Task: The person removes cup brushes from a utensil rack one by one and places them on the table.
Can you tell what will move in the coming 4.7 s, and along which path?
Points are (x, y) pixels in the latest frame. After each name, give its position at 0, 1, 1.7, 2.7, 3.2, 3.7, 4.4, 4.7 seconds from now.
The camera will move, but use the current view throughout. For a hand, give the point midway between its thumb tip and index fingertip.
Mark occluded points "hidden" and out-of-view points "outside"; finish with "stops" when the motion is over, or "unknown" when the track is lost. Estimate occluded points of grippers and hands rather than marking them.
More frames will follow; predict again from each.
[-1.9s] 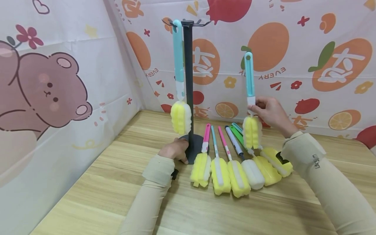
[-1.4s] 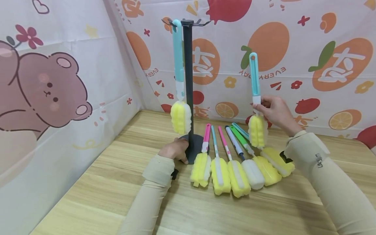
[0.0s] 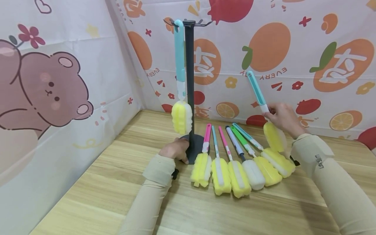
yellow sponge brush with slotted teal handle: (266, 112) (271, 125) (273, 133) (271, 145) stops
right hand: (254, 113) (259, 125) (262, 135) (262, 144) (261, 143) (259, 137) (255, 120) (254, 116)

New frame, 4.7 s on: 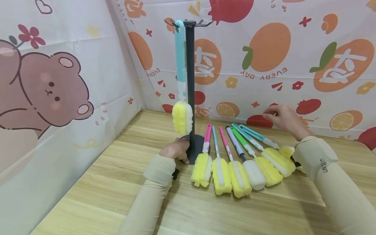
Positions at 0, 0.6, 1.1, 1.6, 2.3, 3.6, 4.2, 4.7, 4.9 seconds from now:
right hand: (254, 116) (249, 111) (245, 109) (239, 106) (230, 103) (205, 101) (195, 100) (190, 99) (187, 100)

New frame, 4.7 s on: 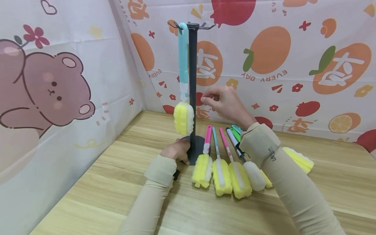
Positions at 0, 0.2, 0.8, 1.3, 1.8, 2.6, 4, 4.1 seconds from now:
yellow-white sponge brush with solid turquoise handle: (184, 81) (184, 81) (184, 81) (182, 82) (185, 83) (184, 79) (198, 92) (199, 92)
right hand: (192, 100) (188, 101) (178, 95) (169, 97) (172, 98) (172, 96) (184, 105) (185, 105)

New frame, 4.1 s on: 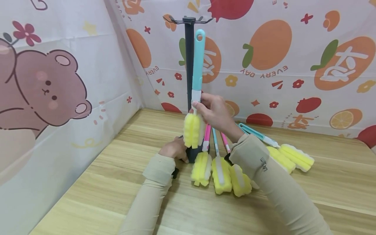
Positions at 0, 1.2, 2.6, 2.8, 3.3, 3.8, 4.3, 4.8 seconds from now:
yellow-white sponge brush with solid turquoise handle: (196, 90) (208, 97) (211, 116) (211, 118) (211, 123) (212, 130) (212, 135) (213, 138)
right hand: (183, 103) (193, 105) (200, 115) (200, 118) (202, 121) (203, 126) (203, 130) (203, 133)

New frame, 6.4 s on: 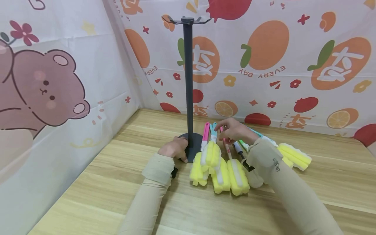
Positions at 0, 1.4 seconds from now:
right hand: (207, 134) (253, 134)

